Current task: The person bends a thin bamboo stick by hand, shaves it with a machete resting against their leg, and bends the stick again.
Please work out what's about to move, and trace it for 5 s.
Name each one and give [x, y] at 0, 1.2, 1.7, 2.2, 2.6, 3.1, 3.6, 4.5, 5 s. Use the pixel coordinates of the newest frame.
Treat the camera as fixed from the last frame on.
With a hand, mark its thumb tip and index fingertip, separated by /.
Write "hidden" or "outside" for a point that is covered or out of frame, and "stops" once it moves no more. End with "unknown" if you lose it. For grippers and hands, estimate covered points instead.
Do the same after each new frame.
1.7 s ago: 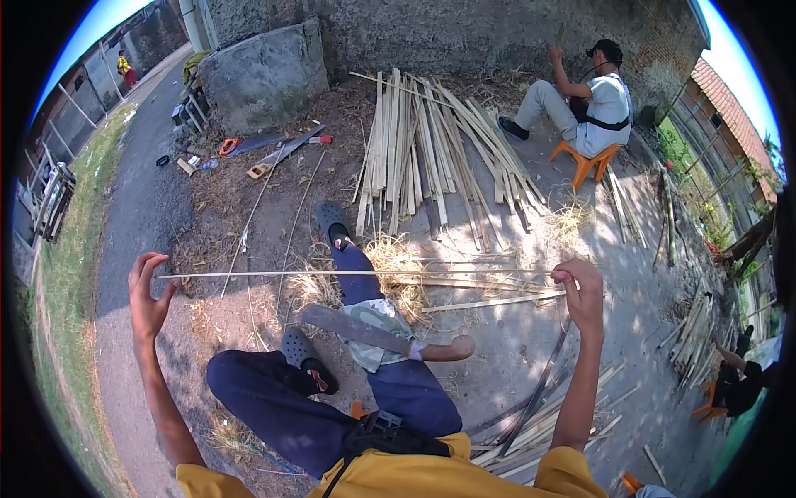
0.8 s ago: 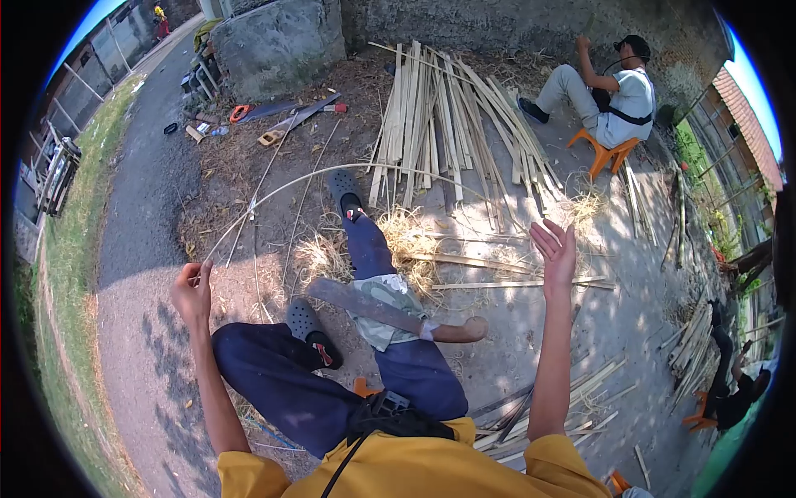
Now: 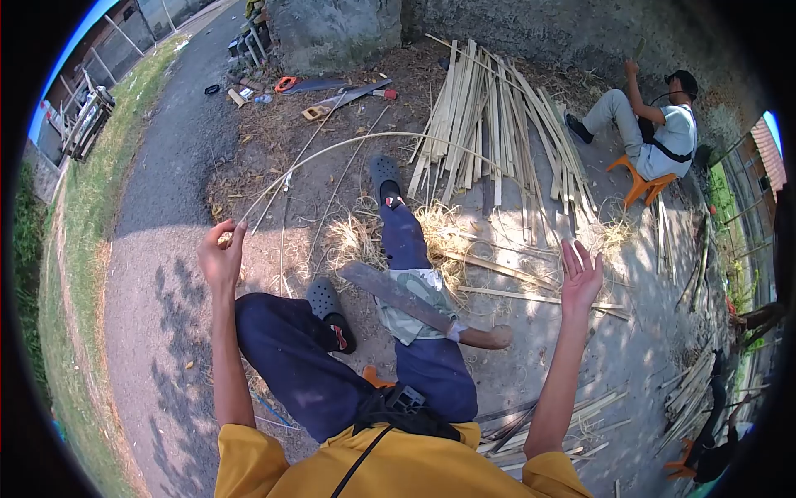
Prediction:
thin bamboo stick: [408, 134] [420, 124] [440, 125] [452, 136] [411, 284] [411, 312] [361, 332] [370, 312] [370, 309]
left hand: [242, 220]/[233, 221] [216, 215]/[232, 205] [218, 217]/[236, 207] [228, 215]/[237, 207] [201, 247]/[199, 246] [164, 274]/[164, 263] [369, 356]/[367, 322] [335, 325]/[330, 321] [342, 325]/[339, 324]
right hand: [601, 249]/[576, 240] [605, 250]/[580, 237] [605, 251]/[579, 239] [604, 256]/[584, 246] [589, 311]/[587, 298] [585, 313]/[582, 312] [541, 307]/[535, 306] [529, 267]/[538, 250] [452, 344]/[461, 321]

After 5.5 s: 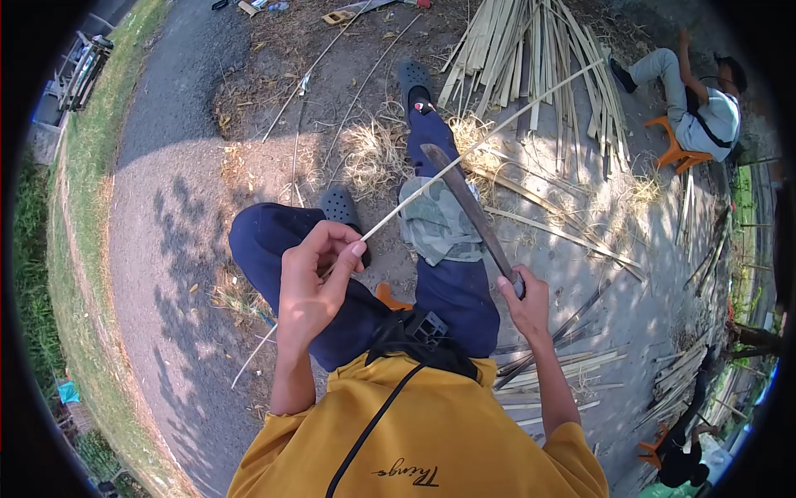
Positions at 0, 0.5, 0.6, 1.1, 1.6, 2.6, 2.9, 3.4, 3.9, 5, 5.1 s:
thin bamboo stick: [404, 205] [442, 235] [441, 238] [437, 230] [431, 236] [435, 243] [431, 248] [417, 266] [396, 284] [414, 265] [417, 263]
machete with wooden handle: [479, 222] [521, 225] [472, 226] [414, 223] [418, 219] [421, 216] [420, 218] [432, 210] stops
left hand: [360, 241]/[358, 239] [436, 237]/[429, 239] [439, 237]/[434, 239] [429, 235]/[427, 244] [423, 246]/[420, 251] [430, 248]/[423, 253] [422, 256]/[416, 261] [402, 278]/[395, 285] [368, 311]/[362, 319] [380, 303]/[379, 302] [382, 301]/[381, 301]
right hand: [498, 276]/[509, 276] [524, 282]/[525, 287] [495, 273]/[507, 269] [449, 249]/[470, 242] [449, 244]/[471, 240] [453, 241]/[471, 239] [452, 240]/[470, 238] [454, 237]/[471, 236] stops

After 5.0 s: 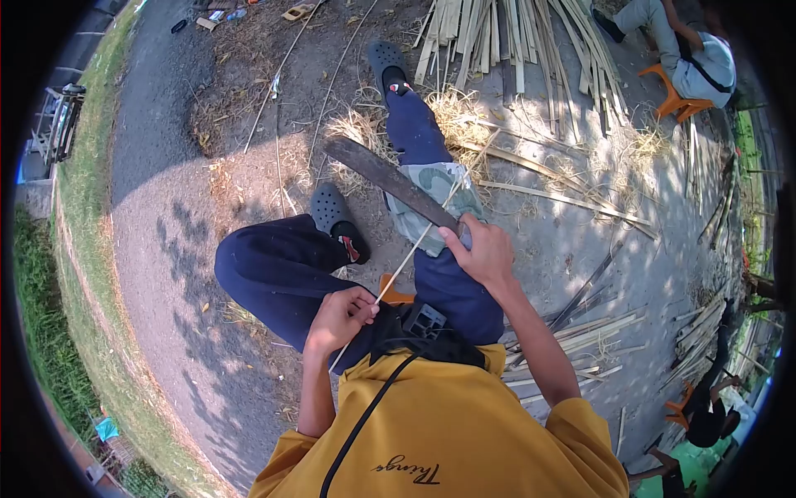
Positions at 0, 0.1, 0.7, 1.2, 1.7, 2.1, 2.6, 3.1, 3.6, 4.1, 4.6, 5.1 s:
thin bamboo stick: [404, 261] [406, 259] [413, 248] [424, 240] [422, 238] [420, 239] [424, 243] [429, 239] [413, 268] [411, 267] [399, 287] [386, 301]
machete with wooden handle: [417, 199] [417, 199] [416, 200] [407, 209] [401, 214] [402, 212] [406, 210] [404, 210] [419, 196] [411, 207] [418, 201] [419, 191]
left hand: [373, 306]/[373, 304] [375, 304]/[375, 304] [411, 259]/[417, 263] [421, 237]/[438, 249] [423, 236]/[425, 238] [423, 238]/[422, 240] [427, 245]/[425, 244] [431, 237]/[430, 237] [412, 271]/[411, 273] [407, 275]/[404, 276] [396, 292]/[393, 294] [380, 308]/[378, 310]

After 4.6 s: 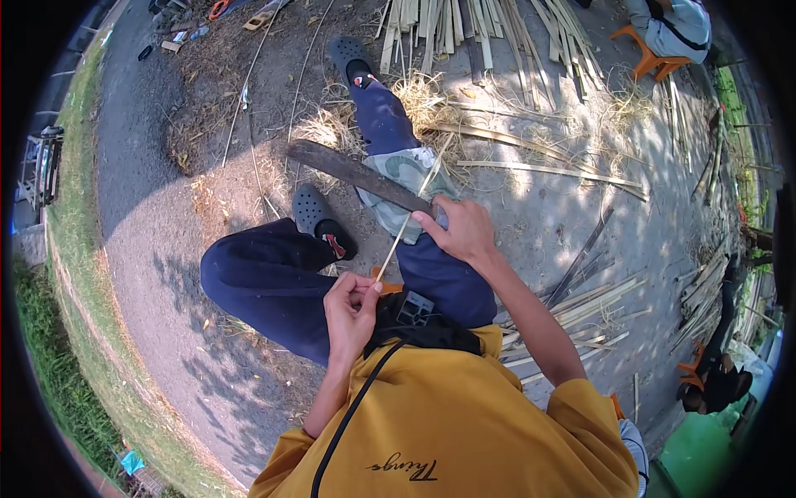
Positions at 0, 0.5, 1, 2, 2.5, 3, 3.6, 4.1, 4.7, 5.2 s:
thin bamboo stick: [379, 278] [367, 294] [364, 302] [363, 234] [396, 223] [391, 231] [386, 243] [359, 294] [287, 347] [366, 286]
machete with wooden handle: [387, 189] [386, 180] [384, 183] [521, 151] [374, 193] [370, 190] [372, 194] [376, 178] [396, 164] [428, 157]
left hand: [376, 283]/[374, 286] [363, 301]/[361, 304] [356, 316]/[355, 319] [358, 241]/[365, 242] [399, 217]/[403, 222] [398, 216]/[397, 220] [394, 217]/[393, 218] [360, 285]/[358, 289] [279, 359]/[278, 365] [396, 230]/[391, 232]
right hand: [417, 214]/[437, 208] [415, 206]/[436, 208] [416, 206]/[436, 207] [521, 188]/[497, 204] [419, 217]/[437, 209] [415, 215]/[437, 206] [410, 215]/[432, 205] [415, 204]/[434, 195] [432, 198]/[443, 206] [457, 205]/[466, 213]

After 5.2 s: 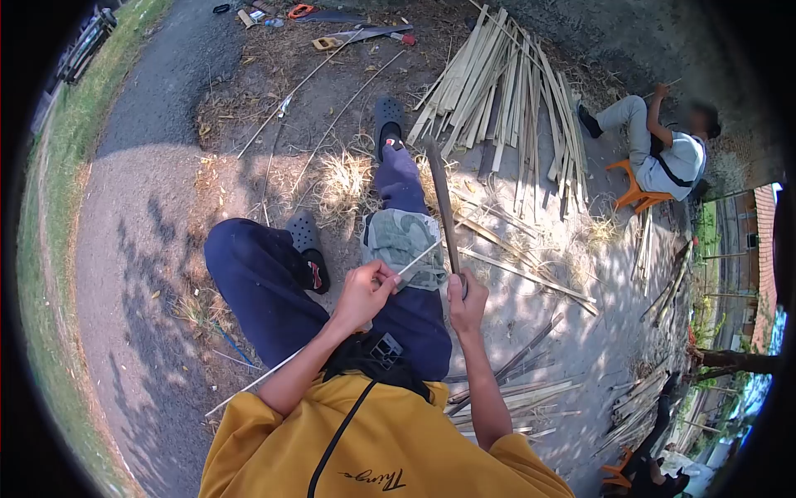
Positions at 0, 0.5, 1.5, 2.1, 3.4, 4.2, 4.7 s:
thin bamboo stick: [354, 314] [391, 279] [312, 349] [281, 292] [360, 262] [425, 176] [415, 190]
machete with wooden handle: [448, 227] [389, 251] [400, 241] [481, 239] [462, 305] stops
left hand: [396, 275]/[391, 276] [400, 268]/[397, 270] [316, 346]/[311, 350] [274, 298]/[272, 305] [378, 263]/[374, 256] [271, 123]/[256, 85] [240, 119]/[235, 144]
right hand: [452, 271]/[454, 280] [409, 278]/[428, 276] [416, 268]/[430, 271] [470, 279]/[453, 289] [516, 264]/[532, 244] [568, 276]/[565, 274] [559, 271]/[558, 269]

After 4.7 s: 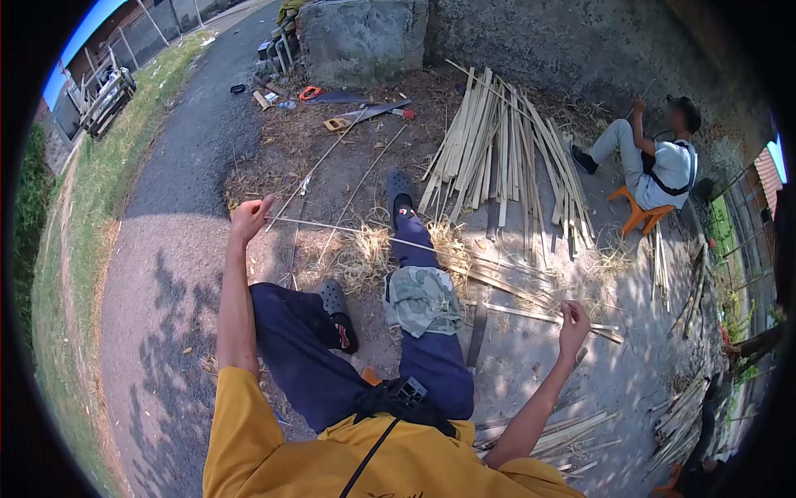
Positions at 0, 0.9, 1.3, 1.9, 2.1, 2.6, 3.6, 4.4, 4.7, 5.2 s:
thin bamboo stick: [425, 248] [457, 99] [461, 97] [456, 89] [457, 89] [451, 86] [430, 256] [428, 205] [444, 138] [459, 133]
left hand: [272, 194]/[268, 216] [253, 165]/[280, 186] [282, 173]/[286, 183] [252, 170]/[278, 170] [244, 169]/[273, 168] [241, 170]/[272, 170] [219, 250]/[215, 248] [198, 262]/[208, 238] [225, 253]/[240, 231] [261, 247]/[276, 254]
right hand: [565, 301]/[565, 299] [603, 264]/[582, 240] [580, 250]/[579, 237] [595, 257]/[586, 237] [602, 260]/[589, 237] unknown

